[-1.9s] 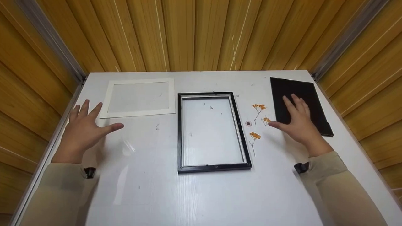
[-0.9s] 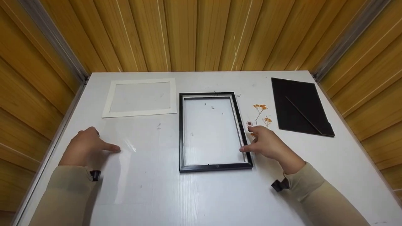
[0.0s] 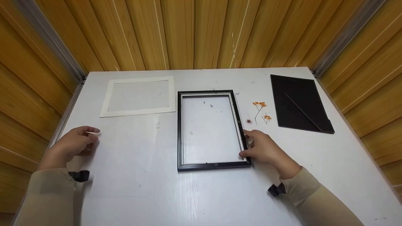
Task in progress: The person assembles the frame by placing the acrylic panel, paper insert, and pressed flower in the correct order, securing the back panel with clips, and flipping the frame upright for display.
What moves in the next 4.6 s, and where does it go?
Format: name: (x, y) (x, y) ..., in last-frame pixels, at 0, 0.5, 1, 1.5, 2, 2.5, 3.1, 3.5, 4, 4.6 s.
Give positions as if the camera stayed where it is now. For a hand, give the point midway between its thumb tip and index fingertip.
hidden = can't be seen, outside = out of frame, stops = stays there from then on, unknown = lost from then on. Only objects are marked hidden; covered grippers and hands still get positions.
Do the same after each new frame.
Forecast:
black picture frame: (210, 129) (210, 128) (206, 128) (202, 127) stops
clear acrylic panel: (124, 158) (126, 136) (141, 120) (173, 106) (194, 117) (200, 123) stops
left hand: (101, 138) (98, 123) (111, 101) (151, 92) (171, 101) (179, 107) (178, 108) (180, 111) (179, 117) (174, 112)
right hand: (244, 144) (244, 140) (240, 139) (236, 140) (236, 138) stops

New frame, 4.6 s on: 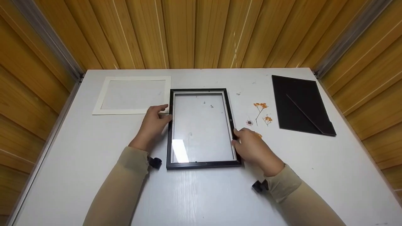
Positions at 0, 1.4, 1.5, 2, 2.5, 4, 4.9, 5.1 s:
white paper mat: (134, 95) (134, 95) (133, 94) (129, 92) (120, 91) (171, 112) (191, 125) (189, 123)
left hand: (173, 112) (107, 114) (106, 113) (100, 106) (86, 102) (137, 97) (164, 106) (164, 109)

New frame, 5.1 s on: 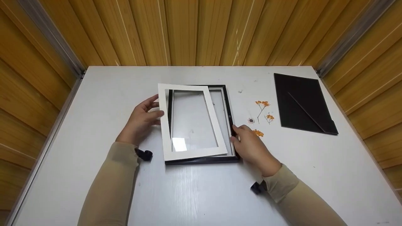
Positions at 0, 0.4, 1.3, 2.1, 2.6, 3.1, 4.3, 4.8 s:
white paper mat: (190, 121) (193, 121) (200, 121) stops
dense orange flower sprig: (258, 134) (258, 134) (258, 134) (258, 134) (258, 134) (256, 135) (238, 121) (206, 106)
left hand: (165, 106) (168, 107) (176, 114) (174, 114) stops
right hand: (235, 133) (235, 133) (236, 133) (244, 134) (260, 152) (268, 153) (253, 138) (221, 123)

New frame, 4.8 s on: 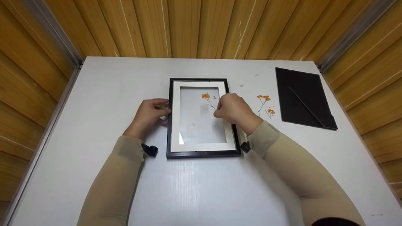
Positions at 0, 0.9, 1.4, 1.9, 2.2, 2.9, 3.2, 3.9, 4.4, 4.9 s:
dense orange flower sprig: (208, 99) (190, 99) stops
small pink daisy head: (252, 114) (252, 114) (252, 114) (252, 114) (252, 114) (253, 115) (253, 114) (240, 105) (217, 95) (208, 95)
right hand: (223, 116) (206, 112) (223, 101) (260, 96) (261, 105) (255, 116) (256, 118) (245, 108) (222, 99) (213, 99)

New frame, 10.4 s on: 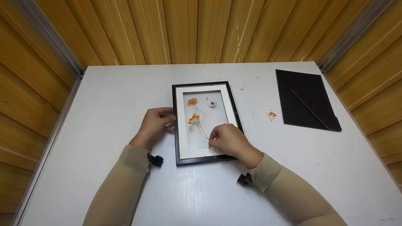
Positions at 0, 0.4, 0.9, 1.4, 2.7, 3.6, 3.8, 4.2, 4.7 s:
right hand: (215, 144) (215, 145) (220, 134) (266, 104) (278, 118) (278, 120) stops

